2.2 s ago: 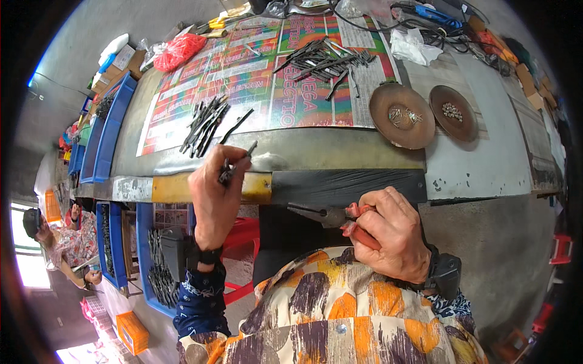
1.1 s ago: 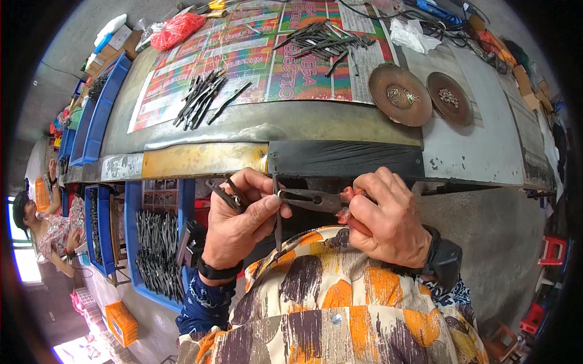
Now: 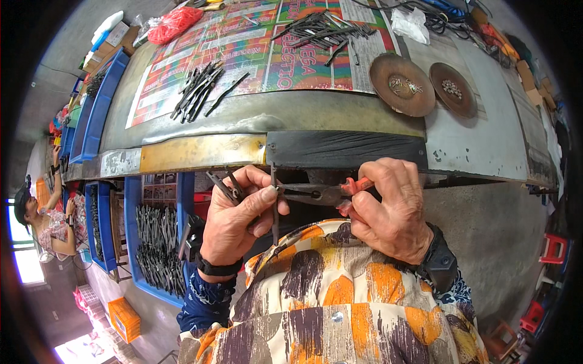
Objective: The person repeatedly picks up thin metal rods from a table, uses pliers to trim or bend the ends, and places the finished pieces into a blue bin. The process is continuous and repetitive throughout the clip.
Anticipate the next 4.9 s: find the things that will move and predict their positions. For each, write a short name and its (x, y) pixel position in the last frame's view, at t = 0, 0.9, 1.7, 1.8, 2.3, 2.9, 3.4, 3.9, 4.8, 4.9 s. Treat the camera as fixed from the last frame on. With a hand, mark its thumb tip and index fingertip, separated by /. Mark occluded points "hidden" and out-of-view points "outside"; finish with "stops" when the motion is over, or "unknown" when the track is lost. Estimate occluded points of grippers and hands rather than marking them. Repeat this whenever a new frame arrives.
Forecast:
red-handled pliers: (330, 196) (334, 194) (332, 188) (334, 185) (332, 184) (330, 192) (326, 211) (327, 194) stops
bunch of thin black rods: (229, 188) (214, 141) (229, 87) (228, 87) (220, 170) (227, 183) (229, 228) (226, 187) (223, 177) (218, 165)
thin black rod: (227, 95) (227, 95) (246, 133) (249, 139) (269, 178) (273, 199) (271, 201) (270, 203) hidden hidden
left hand: (267, 187)/(270, 184) (229, 125)/(230, 123) (223, 92)/(222, 80) (228, 90)/(223, 81) (263, 165)/(266, 158) (264, 184)/(266, 177) (272, 195)/(268, 191) (260, 185)/(265, 181) (246, 165)/(247, 151) (236, 151)/(236, 140)
right hand: (355, 209)/(359, 201) (355, 215)/(358, 200) (354, 202)/(360, 189) (356, 202)/(362, 188) (358, 204)/(363, 189) (357, 209)/(360, 197) (350, 235)/(340, 222) (351, 212)/(356, 199) stops

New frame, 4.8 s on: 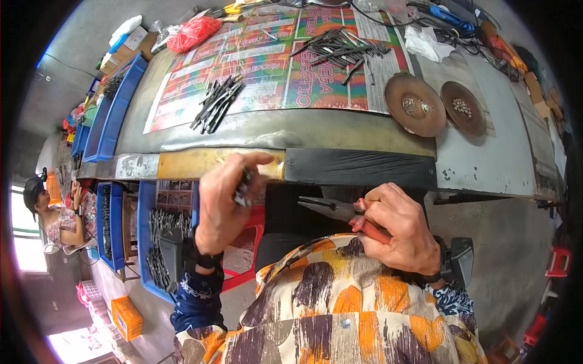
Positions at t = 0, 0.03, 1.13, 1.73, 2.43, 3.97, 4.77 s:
red-handled pliers: (343, 211) (345, 210) (345, 207) (348, 199) (339, 205) (339, 215) (342, 210)
bunch of thin black rods: (242, 189) (238, 178) (234, 102) (225, 111) (240, 192) (250, 204) (214, 166)
thin black rod: hidden hidden hidden hidden (282, 208) (286, 221) hidden
left hand: (265, 179)/(266, 166) (255, 166)/(256, 154) (222, 108)/(226, 92) (233, 109)/(234, 100) (272, 194)/(276, 188) (281, 204)/(283, 199) (235, 157)/(243, 163)
right hand: (364, 232)/(368, 220) (365, 231)/(370, 218) (369, 222)/(375, 210) (368, 214)/(374, 203) (363, 226)/(368, 211) (360, 232)/(365, 218) (362, 225)/(368, 213)

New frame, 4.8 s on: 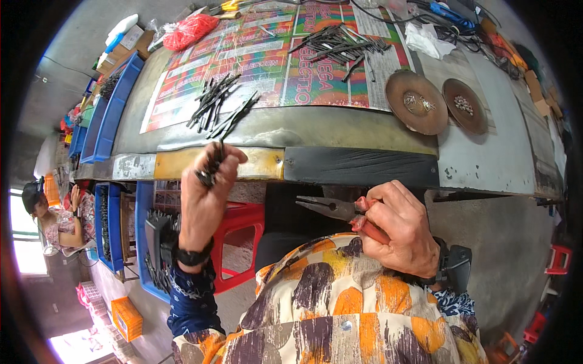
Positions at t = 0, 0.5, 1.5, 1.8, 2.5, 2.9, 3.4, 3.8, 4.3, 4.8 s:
red-handled pliers: (343, 210) (345, 204) (346, 200) (347, 195) (343, 208) (342, 227) (339, 211) (341, 217) (355, 213) (349, 210)
bunch of thin black rods: (210, 167) (227, 117) (208, 134) (225, 173) (240, 197) (249, 246) (241, 201) (248, 212) (249, 217) (164, 221)
thin black rod: hidden hidden (256, 135) (277, 179) (287, 213) (286, 214) (285, 215) (290, 224) hidden hidden
left hand: (232, 157)/(240, 162) (241, 115)/(234, 110) (246, 120)/(256, 121) (269, 169)/(273, 157) (275, 199)/(280, 193) (291, 216)/(289, 211) (275, 200)/(279, 195) (289, 215)/(286, 202) (256, 204)/(255, 189) (168, 213)/(160, 213)
right hand: (363, 225)/(369, 213) (368, 218)/(375, 209) (366, 216)/(372, 204) (368, 211)/(374, 200) (366, 226)/(370, 214) (364, 250)/(358, 239) (362, 229)/(367, 214) (361, 232)/(363, 218) (370, 236)/(368, 223) (367, 228)/(366, 218)

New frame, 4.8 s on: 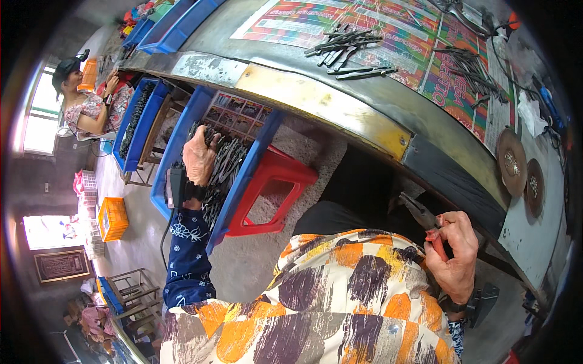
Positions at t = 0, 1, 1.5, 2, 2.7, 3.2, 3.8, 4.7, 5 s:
red-handled pliers: (425, 219) (432, 219) (436, 219) (445, 217) (432, 215) (424, 226) (426, 220) (418, 225) (427, 221)
thin black rod: (366, 75) (366, 75) (379, 79) (407, 108) (403, 196) (403, 206) (400, 204) hidden hidden
left hand: (219, 133)/(209, 128) (343, 79)/(346, 72) (371, 81)/(368, 75) (400, 115)/(399, 109) (401, 178)/(406, 174) (403, 197)/(404, 188) (398, 184)/(398, 182) (387, 186)/(401, 179) (358, 81)/(363, 72)
right hand: (430, 243)/(438, 234) (436, 241)/(447, 232) (441, 236)/(453, 235) (448, 237)/(460, 231) (441, 244)/(457, 236) (430, 249)/(440, 239) (431, 245)/(445, 237) (422, 255)/(431, 241) (431, 249)/(445, 238)

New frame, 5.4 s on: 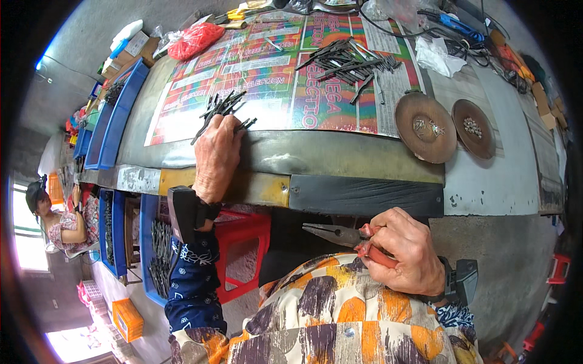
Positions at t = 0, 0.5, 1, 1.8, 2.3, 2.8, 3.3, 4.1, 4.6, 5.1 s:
red-handled pliers: (349, 238) (352, 236) (346, 232) (343, 254) (345, 237) (344, 250) (353, 226) (348, 229) (351, 227) (345, 233)
thin black rod: hidden (237, 159) (248, 213) (249, 220) (250, 224) hidden hidden hidden hidden hidden
thin black rod: (244, 126) (259, 155) (279, 250) (284, 257) (287, 261) (295, 247) hidden hidden hidden hidden
thin black rod: hidden hidden hidden hidden hidden hidden hidden hidden (278, 205) (284, 242)
left hand: (240, 131)/(235, 124) (258, 161)/(254, 153) (277, 225)/(281, 218) (292, 246)/(293, 240) (280, 235)/(283, 229) (296, 249)/(296, 239) (218, 126)/(218, 123) (238, 122)/(232, 117) (273, 199)/(278, 191) (276, 229)/(283, 222)
right hand: (368, 255)/(374, 242) (371, 252)/(375, 240) (374, 254)/(379, 243) (365, 278)/(357, 266) (367, 255)/(371, 244) (361, 270)/(359, 255) (368, 244)/(377, 235) (364, 245)/(375, 236) (374, 245)/(379, 234) (373, 253)/(379, 245)

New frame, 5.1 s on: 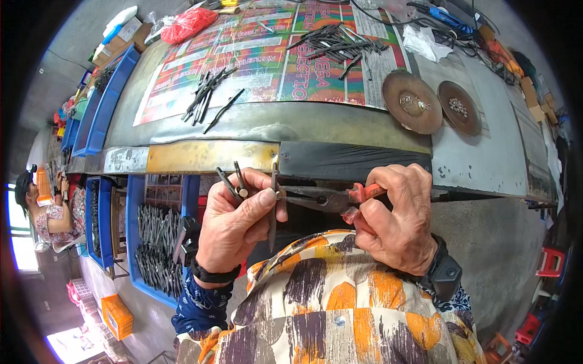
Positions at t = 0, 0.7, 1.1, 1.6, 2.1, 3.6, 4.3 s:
red-handled pliers: (335, 201) (338, 210) (333, 228) (333, 208) (332, 219) (336, 203) (344, 195)
thin black rod: (273, 206) (283, 216) (281, 215) (278, 214) (285, 221) hidden hidden
thin black rod: (224, 111) (224, 111) (224, 111) (224, 111) (224, 111) hidden (280, 174)
left hand: (265, 191)/(272, 185) (279, 199)/(281, 193) (281, 212)/(283, 203) (268, 197)/(272, 193) (286, 218)/(280, 209) (221, 109)/(220, 101) (273, 171)/(277, 163)
right hand: (364, 223)/(371, 211) (360, 222)/(362, 214) (354, 248)/(349, 235) (358, 225)/(362, 213) (353, 234)/(355, 222) (362, 216)/(368, 208) (368, 218)/(373, 203)

